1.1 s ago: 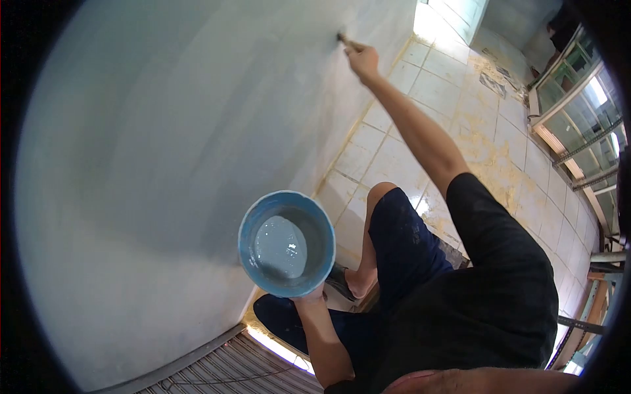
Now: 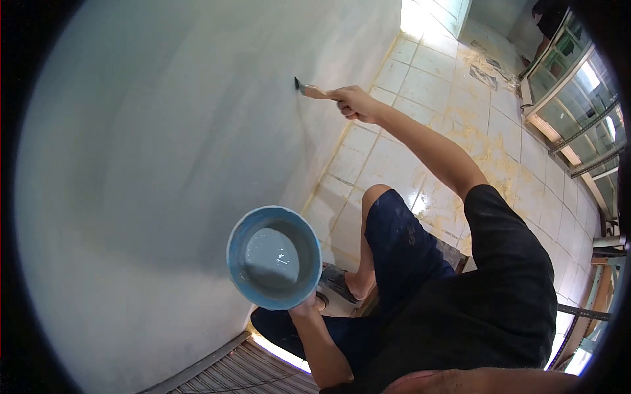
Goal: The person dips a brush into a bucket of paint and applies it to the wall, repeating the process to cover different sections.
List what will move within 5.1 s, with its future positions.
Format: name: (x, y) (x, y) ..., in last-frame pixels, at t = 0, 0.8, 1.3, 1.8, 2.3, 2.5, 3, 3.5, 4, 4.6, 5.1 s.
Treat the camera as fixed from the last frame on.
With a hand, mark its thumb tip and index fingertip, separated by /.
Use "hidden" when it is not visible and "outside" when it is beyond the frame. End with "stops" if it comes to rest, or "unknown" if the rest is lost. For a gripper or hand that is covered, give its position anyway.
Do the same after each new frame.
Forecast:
blue paint bucket: (275, 257) (263, 272) (268, 263) (271, 262) (266, 267) (263, 271) (267, 269) (271, 269) (268, 268) (269, 271) (274, 264)
wooden-handled paintbrush: (312, 92) (316, 60) (286, 98) (287, 74) (285, 78) (302, 52) (282, 68) (301, 38) (236, 118) outside (215, 120)
left hand: (258, 277)/(277, 238) (270, 286)/(270, 255) (256, 275)/(273, 245) (256, 278)/(270, 245) (252, 287)/(265, 252) (251, 291)/(264, 254) (252, 294)/(264, 256) (251, 293)/(261, 256) (251, 292)/(260, 257) (250, 297)/(259, 260) (255, 288)/(264, 253)
right hand: (329, 89)/(334, 97) (326, 67)/(321, 72) (303, 101)/(302, 107) (288, 84)/(291, 83) (302, 76)/(298, 76) (318, 50)/(315, 52) (276, 69)/(284, 76) (295, 35)/(305, 48) (249, 123)/(254, 119) outside/(339, 5) (233, 113)/(242, 115)

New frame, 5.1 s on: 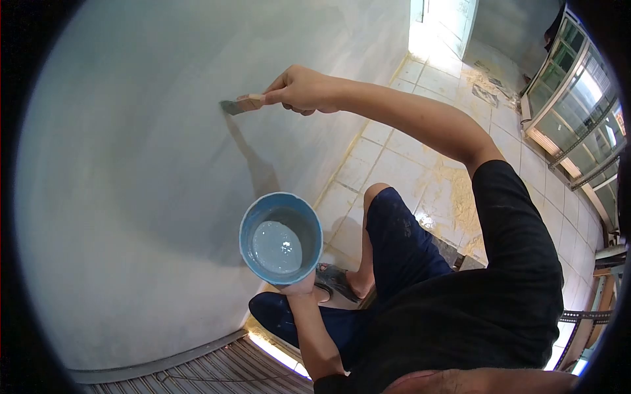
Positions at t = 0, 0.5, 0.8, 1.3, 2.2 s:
blue paint bucket: (281, 239) (275, 246) (275, 251) (263, 255) (264, 267)
wooden-handled paintbrush: (248, 102) (340, 14) (279, 59) (290, 124) (348, 64)
left hand: (261, 259)/(273, 230) (253, 268)/(266, 238) (254, 273)/(266, 242) (248, 276)/(261, 241) (253, 273)/(268, 245)
right hand: (264, 97)/(269, 103) (330, 8)/(347, 26) (280, 66)/(286, 69) (297, 128)/(297, 125) (349, 65)/(347, 69)

